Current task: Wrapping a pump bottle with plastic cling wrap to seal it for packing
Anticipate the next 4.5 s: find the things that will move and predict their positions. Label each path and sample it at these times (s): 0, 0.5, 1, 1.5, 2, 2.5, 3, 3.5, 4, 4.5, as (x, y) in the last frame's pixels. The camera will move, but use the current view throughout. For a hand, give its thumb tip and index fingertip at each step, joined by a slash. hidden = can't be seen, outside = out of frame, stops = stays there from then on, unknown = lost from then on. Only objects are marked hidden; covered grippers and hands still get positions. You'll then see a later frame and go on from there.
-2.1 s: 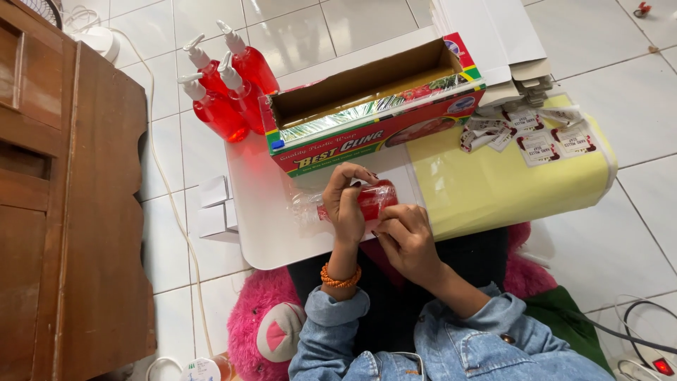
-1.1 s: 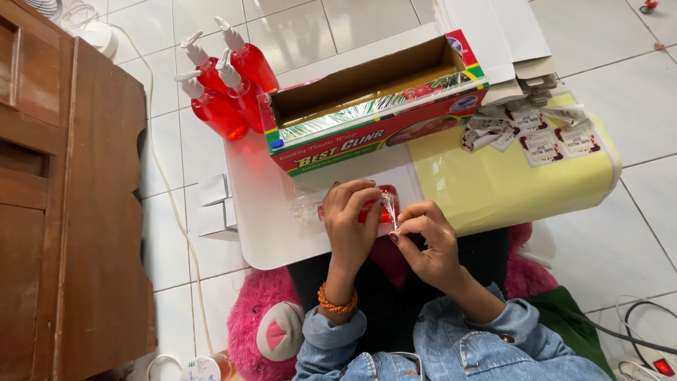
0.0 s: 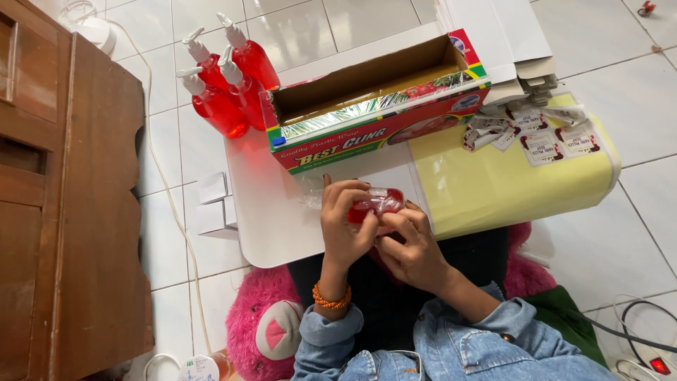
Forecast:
red pump bottle with label: (366, 202) (367, 196) (360, 184) (361, 191) (362, 209) stops
piece of clear cling wrap: (370, 205) (371, 196) (354, 185) (353, 190) (349, 211) (345, 210) (338, 212) (340, 211) (343, 212) (342, 219)
left hand: (372, 210)/(374, 202) (377, 199)/(371, 205) (377, 214)/(379, 198) (374, 226)/(375, 231) (341, 238)/(337, 233) (321, 222)/(314, 199) (283, 216)/(285, 217) (332, 251)/(321, 250) (381, 227)/(374, 225) (390, 234)/(392, 238)
right hand: (373, 238)/(379, 242) (373, 247)/(374, 228) (376, 231)/(377, 226) (379, 217)/(388, 171) (382, 224)/(380, 190) (381, 227)/(379, 189) (380, 227)/(379, 188) (381, 229)/(382, 189) (375, 228)/(377, 188) (374, 229)/(378, 190)

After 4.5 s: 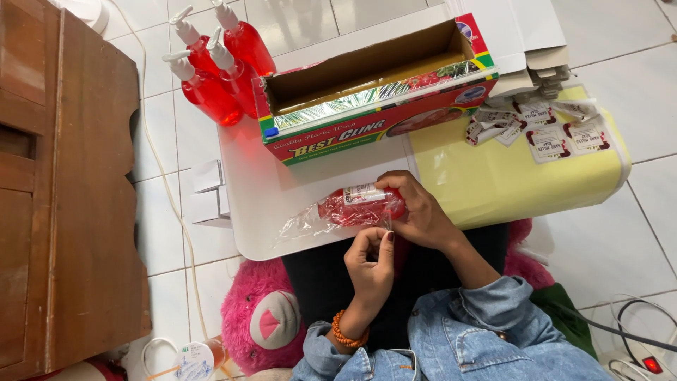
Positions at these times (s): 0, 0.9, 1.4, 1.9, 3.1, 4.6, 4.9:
red pump bottle with label: (359, 205) (357, 207) (356, 205) (357, 206) (355, 204) (359, 192) (368, 193)
piece of clear cling wrap: (341, 215) (339, 222) (337, 220) (339, 219) (336, 218) (357, 189) (370, 190)
left hand: (391, 231)/(392, 235) (391, 239)/(393, 236) (349, 234)/(348, 236) (335, 237)/(343, 246) (325, 239)/(326, 246) (346, 193)/(348, 198) (356, 190)/(362, 189)
right hand: (374, 225)/(378, 185) (378, 222)/(374, 184) (378, 223)/(375, 185) (378, 221)/(375, 183) (376, 222)/(375, 182) (380, 197)/(376, 167) (386, 188)/(383, 157)

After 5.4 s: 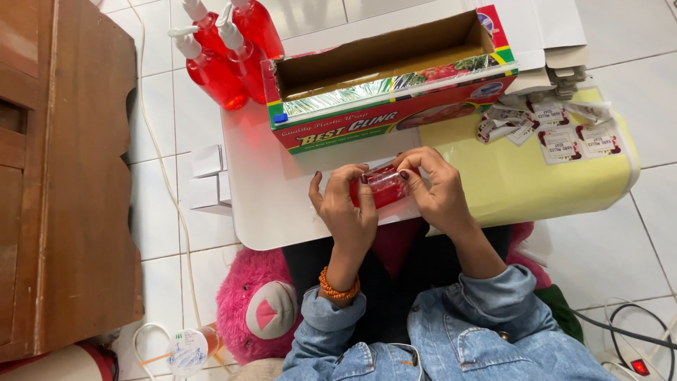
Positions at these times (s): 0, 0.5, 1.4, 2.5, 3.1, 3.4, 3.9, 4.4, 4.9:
piece of clear cling wrap: (379, 181) (380, 181) (389, 190) (384, 186) (394, 186) (393, 188) (392, 189) (385, 190) (379, 190)
left hand: (360, 176)/(366, 175) (375, 185)/(367, 164) (385, 174)/(387, 168) (386, 191)/(378, 154) (394, 180)/(400, 167) (397, 180)/(406, 179) (395, 181)/(405, 183) (384, 189)/(391, 179) (381, 195)/(382, 199)
right hand: (400, 171)/(398, 175) (399, 164)/(393, 174) (403, 182)/(414, 178) (404, 178)/(406, 180) (416, 196)/(412, 198) (415, 197)/(412, 200) (419, 215)/(418, 202) (389, 215)/(391, 167) (388, 213)/(390, 167)

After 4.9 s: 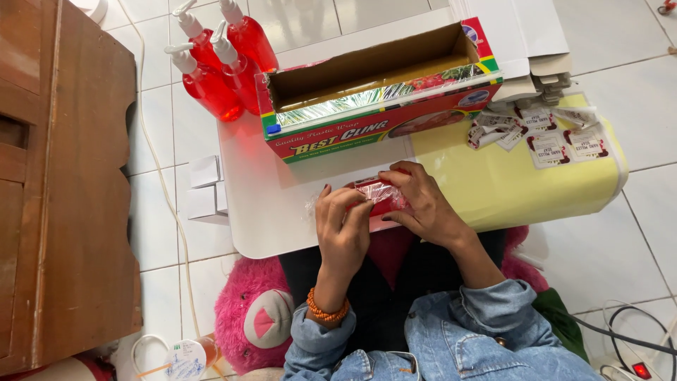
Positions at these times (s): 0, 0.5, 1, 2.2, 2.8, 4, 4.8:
red pump bottle with label: (370, 198) (369, 199) (369, 198) (375, 187) (391, 173) stops
piece of clear cling wrap: (370, 195) (365, 198) (361, 200) (361, 185) (388, 167) (380, 174) (380, 171)
left hand: (372, 199)/(374, 203) (378, 214)/(381, 219) (395, 211)/(400, 184) (349, 191)/(352, 168) (396, 176)/(384, 171) (367, 155)/(373, 151) (359, 178)/(360, 179)
right hand: (381, 218)/(381, 172) (394, 199)/(380, 173) (406, 215)/(380, 166) (386, 219)/(374, 166) (371, 198)/(393, 156) (366, 202)/(390, 155) (365, 205)/(390, 154)

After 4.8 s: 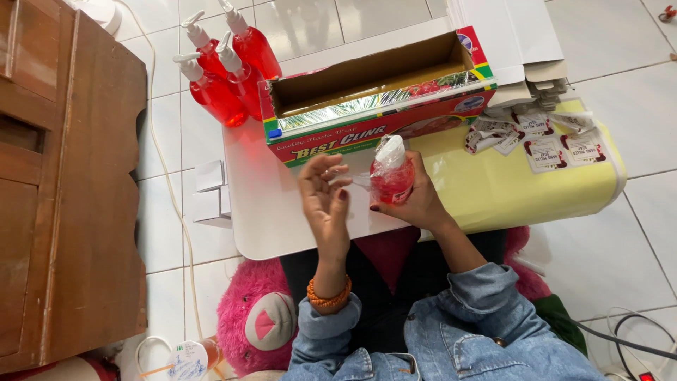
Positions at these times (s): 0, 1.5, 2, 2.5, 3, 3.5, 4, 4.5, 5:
piece of clear cling wrap: (382, 176) (381, 186) (383, 183) (385, 184) (397, 175) (389, 176) stops
left hand: (360, 181)/(361, 182) (401, 206)/(402, 202) (394, 197)/(394, 198) (394, 203)/(390, 200) (442, 209)/(442, 197) (387, 189)/(394, 182) (342, 197)/(304, 160) (371, 204)/(375, 197) (381, 206)/(376, 198)

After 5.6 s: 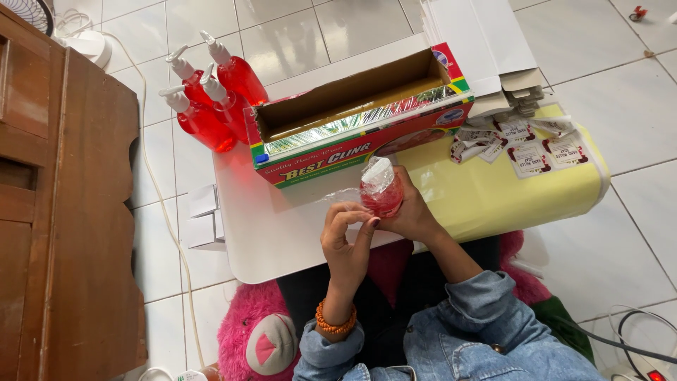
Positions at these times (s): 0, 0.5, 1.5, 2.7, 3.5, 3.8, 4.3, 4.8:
red pump bottle with label: (381, 190) (380, 192) (379, 192) (392, 184) (391, 185) (388, 185) (393, 184) (404, 184)
piece of clear cling wrap: (371, 194) (370, 194) (364, 195) (385, 178) (386, 178) (381, 180) (387, 178) (403, 174)
left hand: (379, 216)/(373, 218) (362, 206)/(368, 217) (349, 204)/(348, 202) (368, 210)/(370, 211) (373, 206)/(373, 205) (358, 199)/(362, 200) (367, 191)/(369, 195) (387, 190)/(373, 175)
right hand: (360, 222)/(379, 180) (360, 228)/(379, 181) (365, 226)/(374, 179) (402, 195)/(389, 180) (398, 195)/(385, 180) (394, 198)/(385, 177) (397, 195)/(389, 178) (421, 187)/(402, 180)

